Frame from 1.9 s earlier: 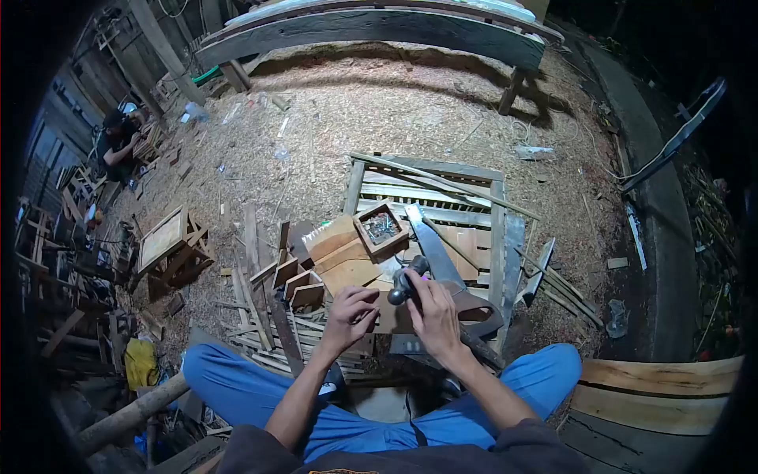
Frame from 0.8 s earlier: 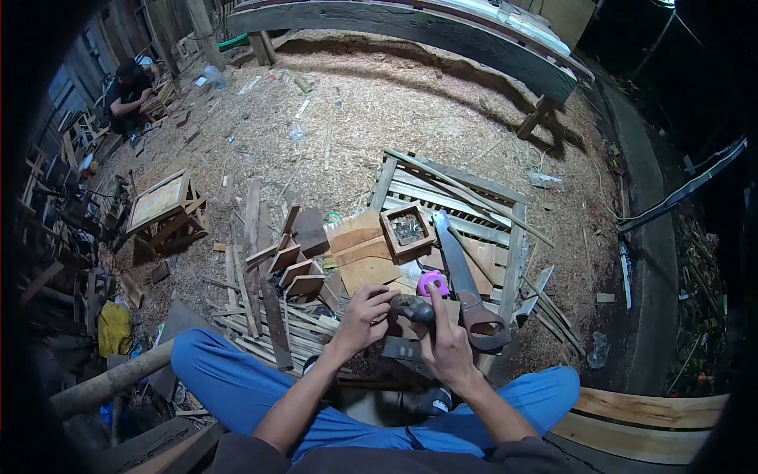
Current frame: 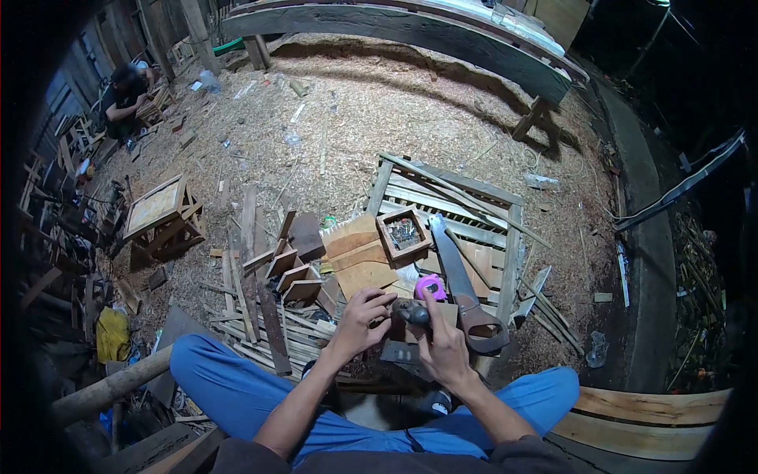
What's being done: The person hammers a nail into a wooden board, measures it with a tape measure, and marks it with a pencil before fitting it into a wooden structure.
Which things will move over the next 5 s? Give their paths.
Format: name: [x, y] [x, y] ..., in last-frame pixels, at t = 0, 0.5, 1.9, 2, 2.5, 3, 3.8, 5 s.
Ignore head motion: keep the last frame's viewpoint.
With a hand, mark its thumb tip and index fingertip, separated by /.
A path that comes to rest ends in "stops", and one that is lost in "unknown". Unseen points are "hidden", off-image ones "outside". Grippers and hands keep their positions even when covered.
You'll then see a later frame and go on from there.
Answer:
ball-peen hammer: [413, 314] [412, 316] [410, 319] [405, 322] [413, 316] [412, 318] [407, 321] [418, 332]
right hand: [417, 328]/[427, 286] [412, 332]/[423, 291] [415, 337]/[419, 295] [415, 338]/[417, 298] [417, 337]/[421, 295] [420, 335]/[423, 293] [414, 339]/[414, 297] [416, 344]/[429, 315]

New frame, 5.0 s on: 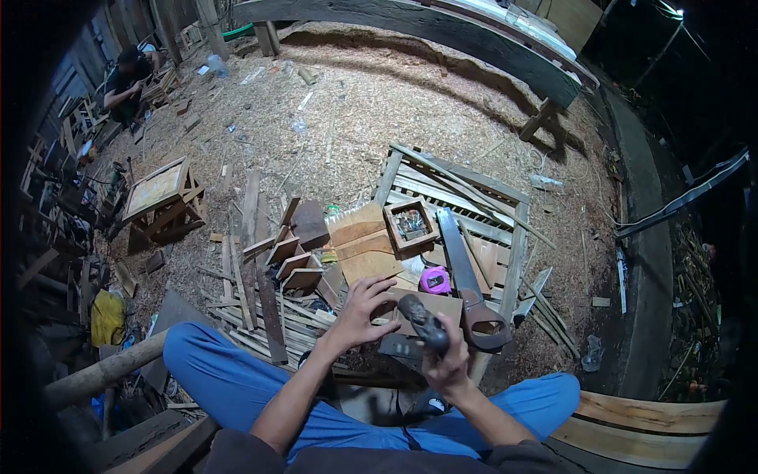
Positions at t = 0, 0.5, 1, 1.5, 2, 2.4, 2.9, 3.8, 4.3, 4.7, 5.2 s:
ball-peen hammer: [425, 325] [425, 320] [424, 312] [415, 328] [410, 328] [410, 327] [410, 329] [421, 320] [424, 305] [421, 321] [415, 331]
left hand: [392, 324]/[394, 297] [396, 318]/[393, 301] [395, 313]/[396, 305] [390, 315]/[394, 305] [393, 311]/[398, 294] [393, 310]/[396, 298] [391, 308]/[395, 299] [392, 334]/[391, 285] [390, 334]/[389, 284] [394, 321]/[391, 288] [395, 311]/[400, 293]
right hand: [421, 337]/[438, 307] [421, 333]/[437, 305] [424, 322]/[433, 294] [417, 342]/[425, 314] [416, 344]/[417, 311] [417, 345]/[416, 311] [417, 347]/[416, 313] [421, 328]/[433, 302] [421, 316]/[435, 290] [421, 329]/[433, 303] [421, 348]/[425, 318]

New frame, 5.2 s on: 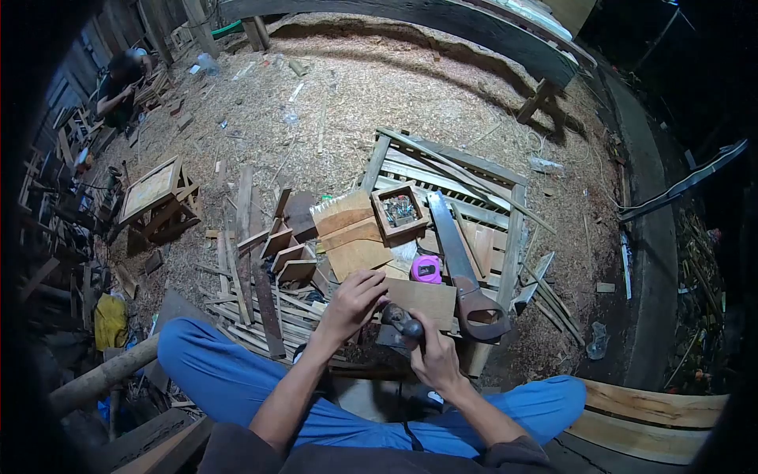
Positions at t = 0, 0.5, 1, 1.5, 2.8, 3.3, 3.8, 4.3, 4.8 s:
ball-peen hammer: [404, 322] [400, 319] [399, 319] [406, 318] [413, 316] [409, 315] [397, 312] [414, 337] [423, 309]
brown wooden board with small slats: [412, 302] [412, 300] [411, 301] [400, 302] [396, 303] stops
left hand: [384, 301]/[388, 283] [383, 298]/[383, 287] [381, 296]/[380, 284] [379, 326]/[376, 272] [377, 325]/[371, 276] stops
right hand: [412, 340]/[414, 308] [409, 338]/[407, 303] [407, 337]/[407, 302] [406, 329]/[420, 300] [410, 329]/[429, 304] [404, 329]/[422, 303] [395, 320]/[410, 294] [402, 353]/[418, 329] [416, 328]/[441, 292]

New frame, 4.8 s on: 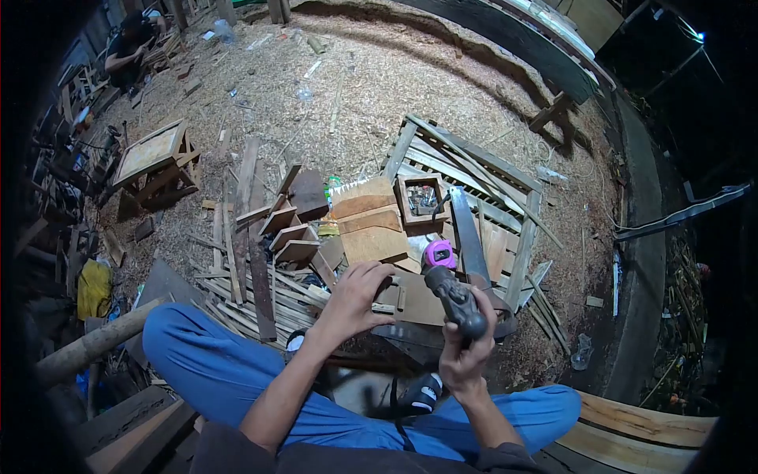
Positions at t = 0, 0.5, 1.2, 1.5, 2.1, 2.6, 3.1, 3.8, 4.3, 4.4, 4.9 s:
ball-peen hammer: [457, 303] [423, 295] [424, 300] [448, 297] [490, 301] [499, 317] stops
brown wooden board with small slats: [413, 297] [409, 295] [417, 295] [418, 298] [425, 298] [422, 299] [405, 293] [428, 276] [437, 295] [430, 299] [407, 307]
left hand: [389, 320]/[393, 271] [393, 320]/[396, 267] [394, 319]/[402, 271] [400, 313]/[402, 282] [406, 312]/[404, 287] [403, 326]/[408, 279] [386, 321]/[396, 262] [400, 289]/[393, 235] [407, 316]/[418, 270] [404, 319]/[417, 274] [388, 320]/[392, 293]
right hand: [448, 322]/[474, 288] [421, 300]/[434, 274] [421, 309]/[432, 283] [447, 311]/[457, 281] [474, 292]/[484, 269] [428, 326]/[438, 278] [412, 328]/[420, 276] [432, 316]/[463, 274] [439, 330]/[466, 286] [432, 333]/[455, 288] [409, 339]/[428, 295]

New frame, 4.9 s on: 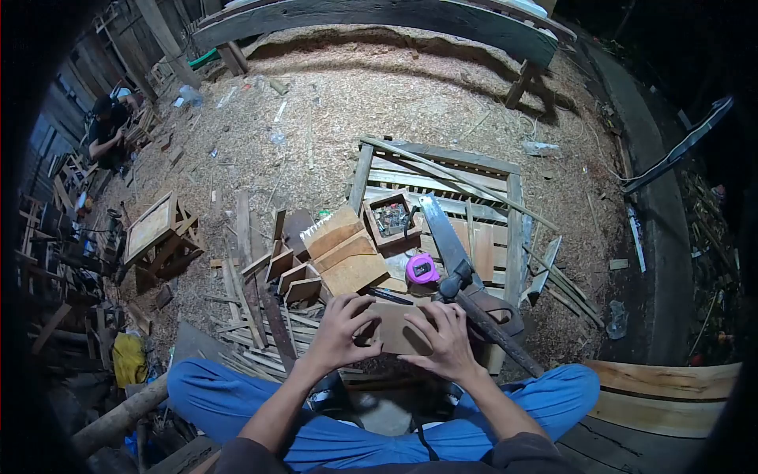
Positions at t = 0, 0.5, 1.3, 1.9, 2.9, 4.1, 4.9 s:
ball-peen hammer: [483, 318] [462, 325] [461, 318] [469, 324] stops
brown wooden board with small slats: [393, 328] [401, 328] [395, 329] [384, 325] [386, 324] [365, 319] hidden
short thin wooden stick: [469, 229] [469, 229] [469, 229] [469, 229] [493, 237] [474, 241] [417, 301]
left hand: [378, 344]/[376, 318] [377, 343]/[375, 316] [430, 316]/[433, 300] [442, 315]/[447, 299] [436, 322]/[441, 301] [454, 317]/[467, 293] [410, 328]/[408, 286]
right hand: [403, 359]/[409, 314] [422, 316]/[425, 286] [472, 278]/[479, 261] [463, 273]/[470, 260] [484, 274]/[477, 262] [479, 262]/[471, 254] [429, 316]/[429, 301]

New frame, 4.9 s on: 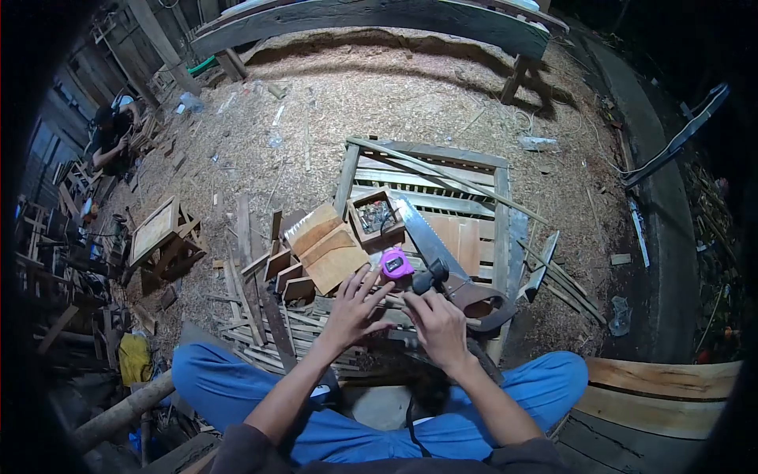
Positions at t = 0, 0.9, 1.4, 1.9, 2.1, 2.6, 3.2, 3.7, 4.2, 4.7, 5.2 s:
brown wooden board with small slats: hidden hidden hidden [369, 364] [369, 364] [369, 364] [369, 364] [369, 364] [325, 336] [276, 355] [297, 402]
short thin wooden stick: [400, 296] [411, 284] [398, 291] [370, 296] [364, 299] [342, 322] hidden hidden hidden hidden hidden
left hand: [393, 323]/[391, 281] [400, 315]/[392, 273] [406, 324]/[397, 276] [332, 325]/[327, 296] [326, 319]/[313, 290] [328, 318]/[310, 291] [321, 361]/[306, 342] [324, 368]/[311, 350] [323, 366]/[309, 349] [298, 359]/[269, 343] [319, 361]/[290, 350]
right hand: [408, 310]/[407, 295] [426, 309]/[424, 285] [410, 310]/[416, 285] [382, 331]/[392, 296] [383, 331]/[383, 299] [364, 330]/[354, 316] [340, 358]/[330, 345] [347, 362]/[342, 345] [336, 355]/[329, 347] [298, 354]/[291, 345] [339, 378]/[315, 371]

